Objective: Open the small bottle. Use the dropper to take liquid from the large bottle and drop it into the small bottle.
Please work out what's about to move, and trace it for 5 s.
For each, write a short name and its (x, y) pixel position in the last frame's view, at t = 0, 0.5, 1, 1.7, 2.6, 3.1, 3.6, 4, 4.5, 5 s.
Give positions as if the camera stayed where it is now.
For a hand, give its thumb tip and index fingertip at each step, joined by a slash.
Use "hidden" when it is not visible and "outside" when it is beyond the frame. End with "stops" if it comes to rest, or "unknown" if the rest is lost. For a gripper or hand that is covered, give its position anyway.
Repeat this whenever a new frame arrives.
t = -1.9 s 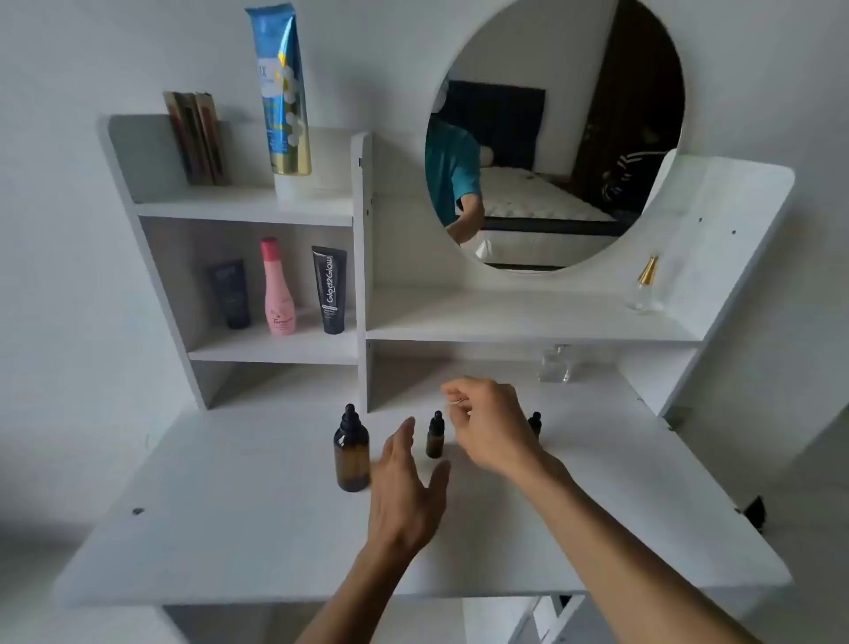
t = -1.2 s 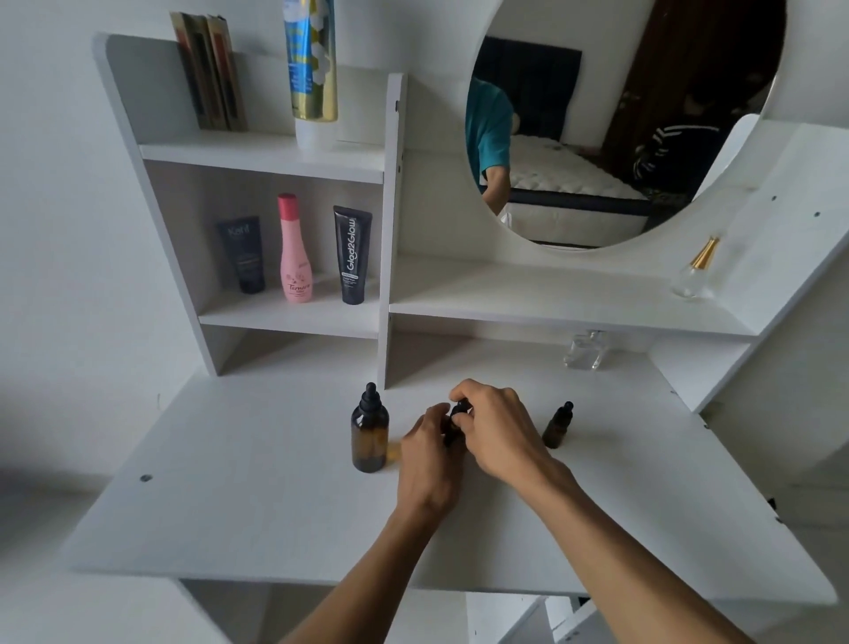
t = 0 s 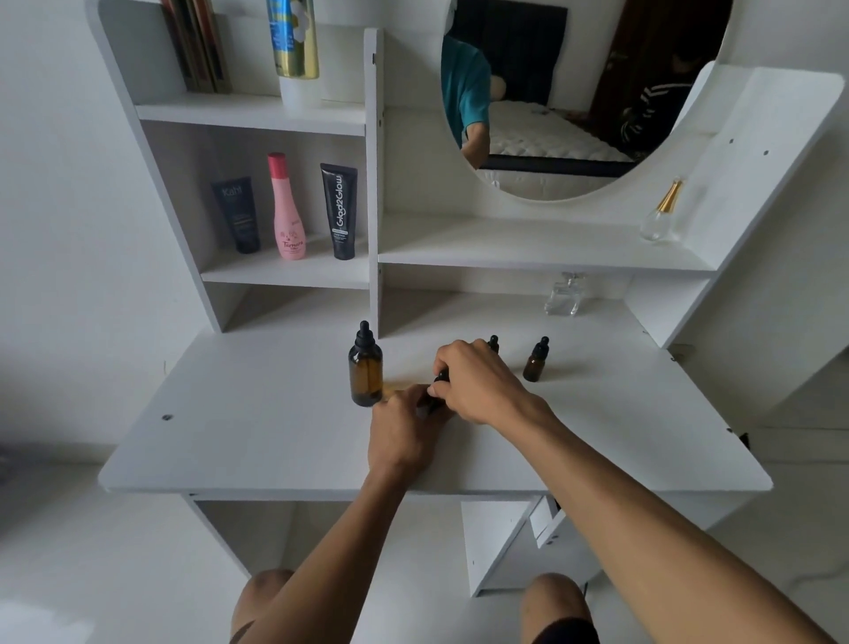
small black dropper cap: (443, 376) (441, 378) (442, 374) (438, 377) (479, 389) (475, 395) (475, 396) (476, 397) (479, 396) hidden
left hand: (447, 400)/(436, 402) (449, 402)/(441, 401) (446, 405)/(438, 398) (448, 403)/(441, 392) (447, 400)/(436, 394) (449, 400)/(438, 392) (451, 400)/(439, 393) (453, 412)/(426, 389) (394, 387)/(339, 363) (388, 376)/(361, 355)
right hand: (430, 385)/(438, 377) (443, 385)/(431, 374) (431, 386)/(437, 371) (461, 375)/(434, 373) (475, 393)/(474, 383) (473, 397)/(471, 387) (471, 399)/(471, 388) (468, 399)/(472, 384) (467, 403)/(475, 378) (420, 348)/(427, 325)

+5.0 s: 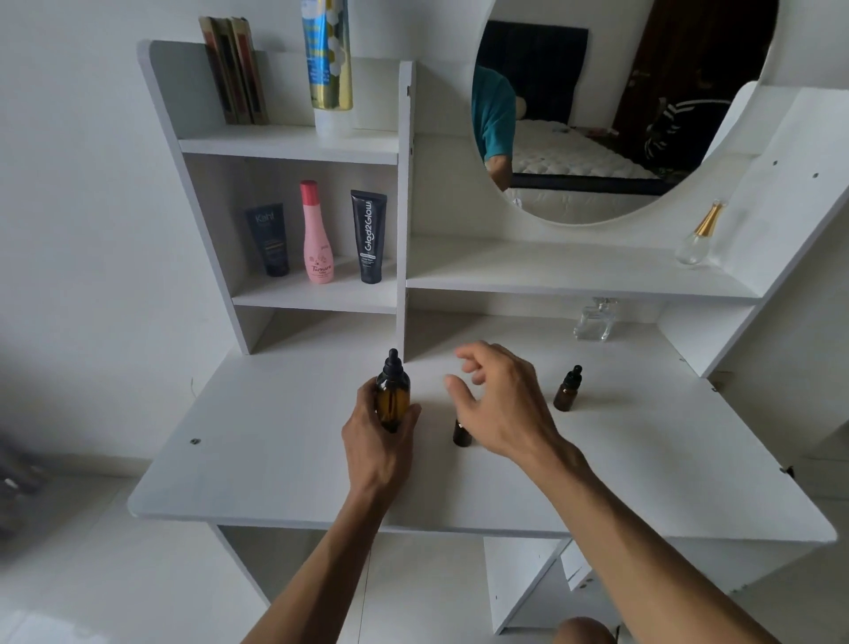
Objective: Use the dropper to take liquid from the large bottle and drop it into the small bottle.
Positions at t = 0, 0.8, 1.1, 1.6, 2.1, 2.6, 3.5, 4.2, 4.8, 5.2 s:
right hand: (449, 377)/(457, 353) (380, 381)/(391, 366) (387, 383)/(385, 365) (391, 388)/(384, 353) (389, 383)/(390, 358) (388, 372)/(401, 359) (393, 361)/(397, 356) (393, 365)/(396, 356) (403, 369)/(393, 354) (393, 380)/(395, 345)

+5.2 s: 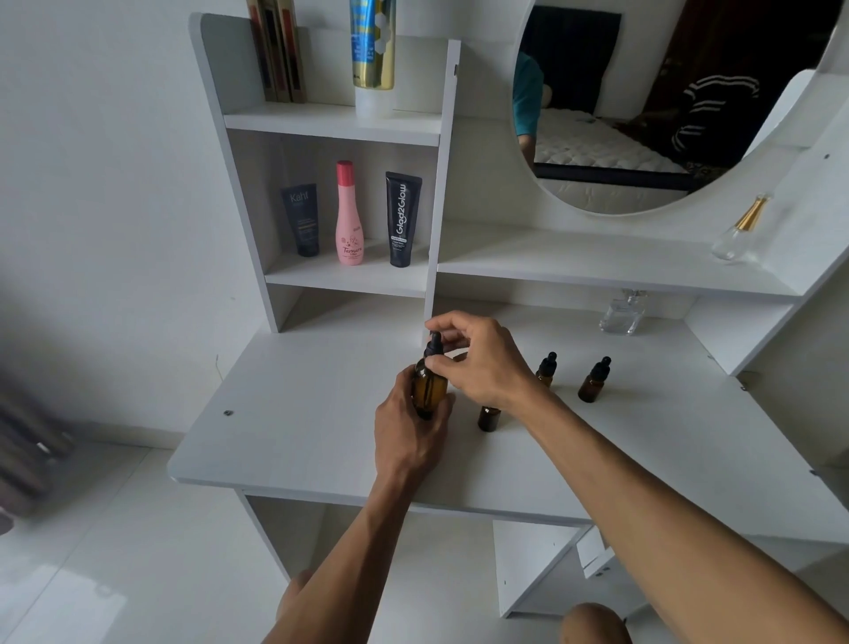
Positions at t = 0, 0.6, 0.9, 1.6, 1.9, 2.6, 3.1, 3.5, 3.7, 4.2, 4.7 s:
large glass dropper with black cap: (435, 347) (438, 321) (449, 301) (441, 314) (439, 329) (455, 305) (486, 300) (555, 320) (552, 345) (545, 358) (541, 361)
right hand: (425, 362)/(427, 328) (434, 319)/(431, 309) (449, 279)/(445, 272) (438, 290)/(439, 293) (433, 305)/(439, 315) (457, 272)/(459, 282) (508, 265)/(506, 275) (584, 289)/(582, 299) (577, 316)/(576, 325) (566, 329)/(564, 338) (561, 331)/(559, 340)

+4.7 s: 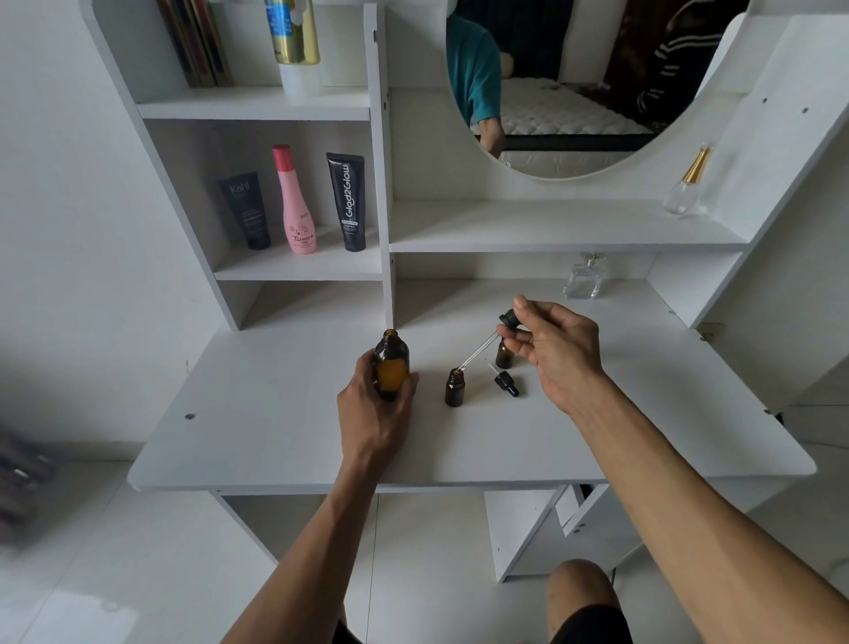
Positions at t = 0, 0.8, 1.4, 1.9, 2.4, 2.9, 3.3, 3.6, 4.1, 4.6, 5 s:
large glass dropper with black cap: (497, 331) (496, 328) (495, 328) (494, 328) (495, 327) (440, 277) (423, 283) (410, 280) (393, 299) (391, 301) (408, 283)
right hand: (514, 300)/(513, 308) (512, 296)/(514, 308) (510, 294)/(514, 307) (506, 295)/(509, 307) (508, 294)/(510, 304) (457, 241)/(459, 251) (430, 244)/(434, 253) (412, 242)/(418, 253) (384, 272)/(394, 283) (383, 274)/(392, 285) (408, 248)/(414, 255)

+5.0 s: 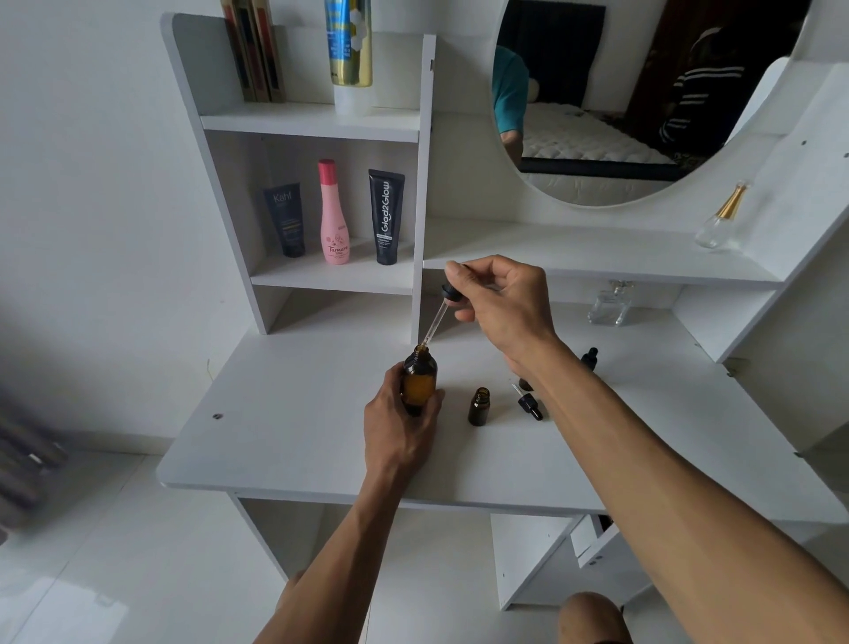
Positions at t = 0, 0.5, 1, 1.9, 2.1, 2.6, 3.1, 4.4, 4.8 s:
large glass dropper with black cap: (446, 301) (469, 290) (535, 310) (531, 349) (531, 349) (526, 350) (528, 349) (523, 348) (522, 327)
right hand: (449, 267)/(453, 275) (481, 253)/(484, 263) (556, 276)/(557, 288) (548, 316)/(550, 329) (545, 316)/(548, 328) (541, 318)/(545, 330) (541, 315)/(546, 329) (533, 315)/(537, 328) (537, 293)/(541, 304)

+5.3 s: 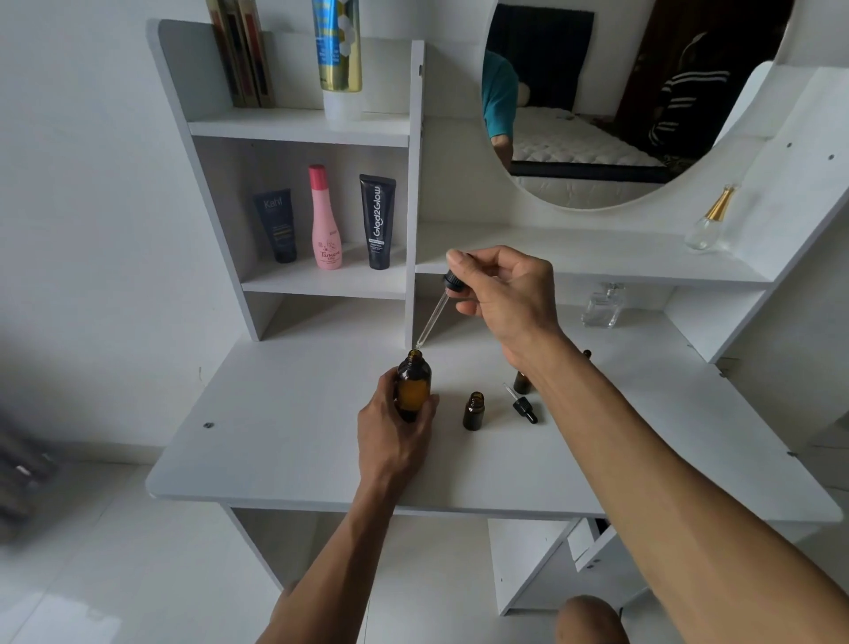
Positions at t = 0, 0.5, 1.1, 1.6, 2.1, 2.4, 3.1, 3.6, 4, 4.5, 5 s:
large glass dropper with black cap: (447, 293) (435, 300) (423, 312) (416, 332) (423, 314) (441, 302) (528, 339) (525, 353) stops
right hand: (452, 254)/(457, 266) (435, 264)/(441, 275) (413, 283)/(424, 295) (406, 308)/(416, 320) (416, 290)/(425, 297) (444, 263)/(450, 274) (545, 307)/(547, 319) (539, 321)/(543, 334) (539, 319)/(542, 331) (534, 319)/(538, 334) (531, 320)/(536, 333)

